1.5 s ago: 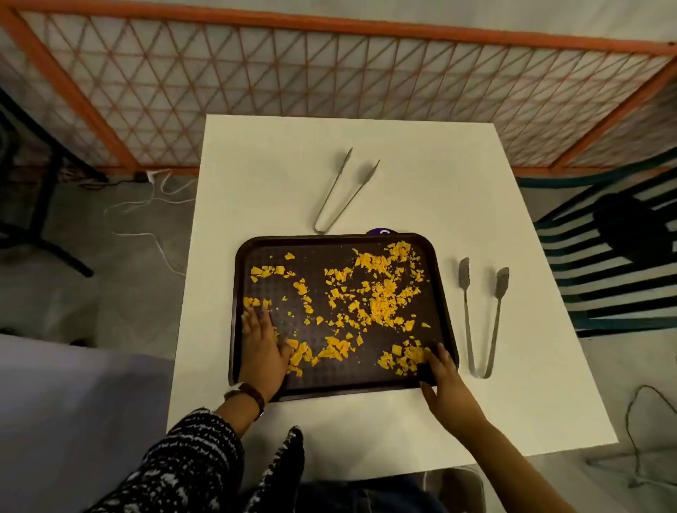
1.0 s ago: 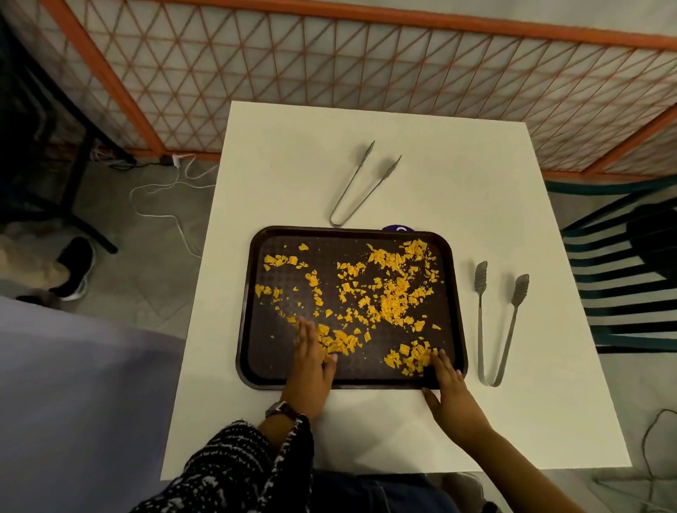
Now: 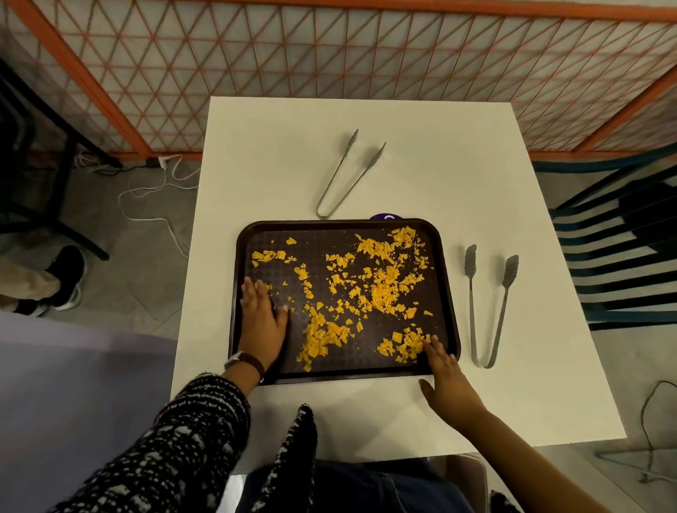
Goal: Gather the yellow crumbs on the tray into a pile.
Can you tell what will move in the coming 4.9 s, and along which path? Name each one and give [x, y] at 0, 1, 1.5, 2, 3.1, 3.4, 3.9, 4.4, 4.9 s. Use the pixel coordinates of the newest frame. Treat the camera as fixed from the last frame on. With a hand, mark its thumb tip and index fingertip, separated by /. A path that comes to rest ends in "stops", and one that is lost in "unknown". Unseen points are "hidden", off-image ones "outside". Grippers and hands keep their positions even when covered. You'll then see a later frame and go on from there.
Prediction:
yellow crumbs: [370, 291] [370, 288] [372, 288] [367, 290] [366, 290] [366, 290] [362, 294] [357, 292] [353, 291]
left hand: [285, 304]/[258, 278] [295, 304]/[271, 279] [289, 286]/[263, 264] [315, 295]/[316, 270] [294, 260]/[274, 238] [320, 269]/[309, 244] [298, 313]/[287, 288] [284, 316]/[273, 293] [281, 314]/[272, 291]
right hand: [419, 375]/[431, 334] [421, 376]/[427, 337] [421, 375]/[428, 335] [421, 375]/[428, 335] [420, 376]/[428, 336] [422, 375]/[426, 337] [412, 324]/[426, 300] [380, 315]/[395, 286] [359, 325]/[371, 293]

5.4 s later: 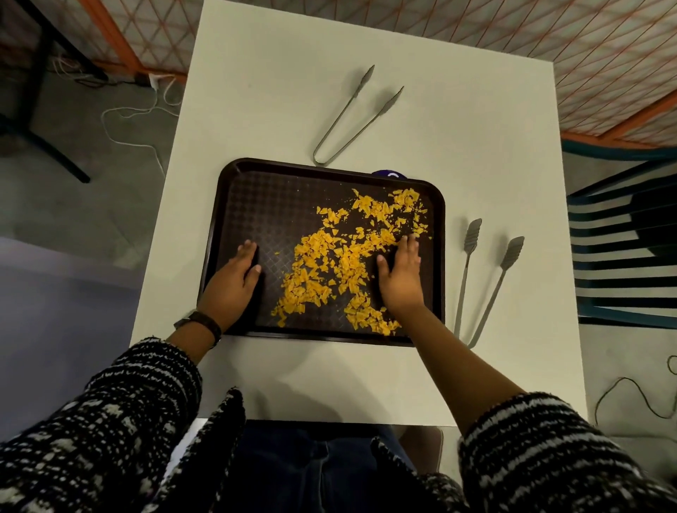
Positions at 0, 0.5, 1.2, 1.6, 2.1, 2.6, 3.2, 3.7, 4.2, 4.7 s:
yellow crumbs: [344, 257] [340, 259] [337, 258] [333, 258] [336, 257] [333, 259] [333, 258] [329, 262] [322, 265] [320, 265]
right hand: [380, 254]/[406, 234] [391, 240]/[418, 221] [395, 237]/[420, 219] [349, 262]/[360, 231] [373, 232]/[395, 205] [394, 207]/[416, 188] [368, 208]/[381, 186] [342, 207]/[349, 182] [322, 214]/[326, 191] [344, 232]/[335, 219]

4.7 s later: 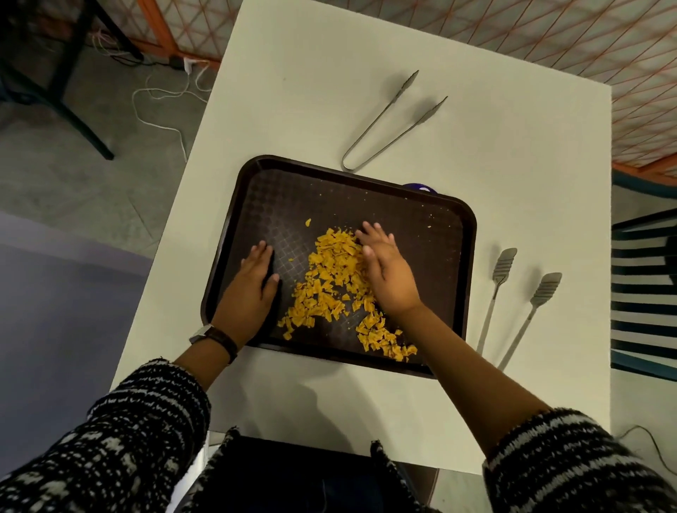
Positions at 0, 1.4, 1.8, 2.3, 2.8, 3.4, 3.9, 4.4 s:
left hand: [276, 270]/[269, 241] [285, 301]/[276, 262] [291, 309]/[277, 266] [289, 307]/[275, 266] [290, 306]/[277, 267] [289, 308]/[276, 267] [299, 316]/[277, 265] [277, 294]/[272, 262]
right hand: [366, 247]/[358, 231] [399, 313]/[430, 291] [347, 316]/[380, 292] [427, 364]/[434, 288] [366, 328]/[392, 257] [337, 326]/[354, 258] [360, 339]/[381, 269] [289, 382]/[282, 329]

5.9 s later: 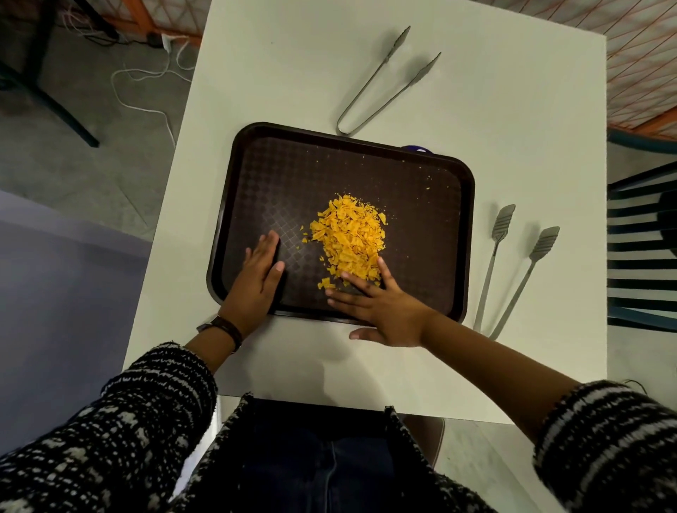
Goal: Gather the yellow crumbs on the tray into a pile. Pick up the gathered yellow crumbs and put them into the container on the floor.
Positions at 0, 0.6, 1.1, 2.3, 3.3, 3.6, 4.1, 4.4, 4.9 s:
yellow crumbs: [349, 237] [349, 236] [349, 239] [352, 240] [356, 253] [358, 250] [357, 229] [355, 224] [363, 243]
left hand: [284, 261]/[276, 232] [283, 261]/[276, 232] [285, 263]/[277, 232] [334, 241]/[321, 206] [357, 225]/[359, 197] [354, 233]/[357, 206] [361, 242]/[360, 210] [365, 227]/[365, 208] [350, 216]/[378, 213]
right hand: [348, 330]/[331, 295] [332, 328]/[319, 286] [377, 329]/[362, 291] [413, 198]/[435, 180] [363, 288]/[395, 255] [372, 269]/[389, 245] [359, 236]/[376, 217] [364, 221]/[368, 212] [391, 226]/[378, 220]

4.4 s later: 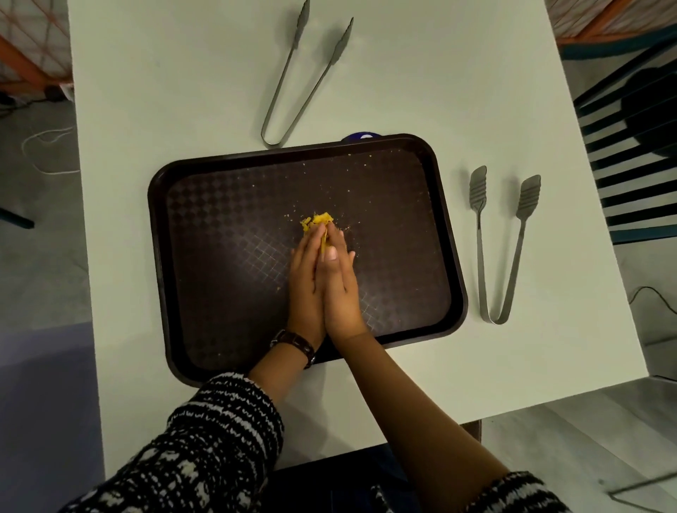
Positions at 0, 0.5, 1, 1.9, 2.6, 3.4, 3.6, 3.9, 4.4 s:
yellow crumbs: [320, 238] [335, 255] [331, 240] [447, 288] [510, 435] [440, 400] stops
left hand: [328, 247]/[322, 222] [307, 241]/[337, 226] [307, 222]/[335, 204] [484, 311]/[525, 296] [558, 468]/[580, 463] [469, 410]/[466, 404] [484, 422]/[479, 405] [489, 436]/[486, 439] outside/[615, 508]
right hand: [322, 245]/[326, 226] [356, 237]/[340, 233] [348, 217]/[332, 212] [532, 307]/[527, 304] [585, 473]/[583, 472] [489, 424]/[476, 419] [495, 429]/[480, 423] [538, 445]/[514, 425] outside

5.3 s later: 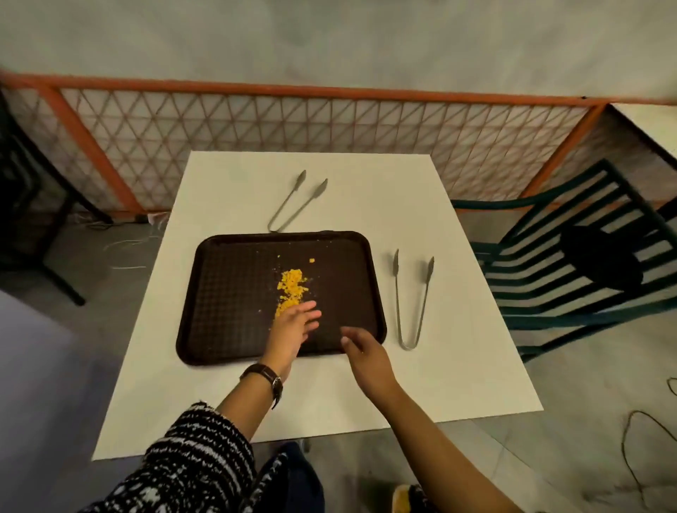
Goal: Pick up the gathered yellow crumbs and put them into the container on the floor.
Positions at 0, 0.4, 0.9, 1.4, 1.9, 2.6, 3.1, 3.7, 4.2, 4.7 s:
small bunch of yellow crumbs: [290, 290] [290, 290] [290, 290] [279, 306] [277, 310] [296, 310] [297, 306] [252, 287] [246, 291] [255, 282]
left hand: [309, 312]/[318, 303] [267, 275]/[274, 272] [236, 277]/[243, 273] [237, 284]/[245, 279] [238, 294]/[246, 288] [306, 328]/[304, 290] [290, 296]/[297, 293] [248, 275]/[254, 267] [242, 280]/[250, 270] [250, 271]/[256, 262]
right hand: [344, 338]/[340, 329] [310, 294]/[315, 278] [302, 262]/[308, 244] [278, 295]/[277, 280] [271, 332]/[283, 285] [326, 313]/[342, 297] [313, 319]/[325, 301] [261, 321]/[273, 290] [282, 319]/[268, 300] [299, 284]/[299, 278]

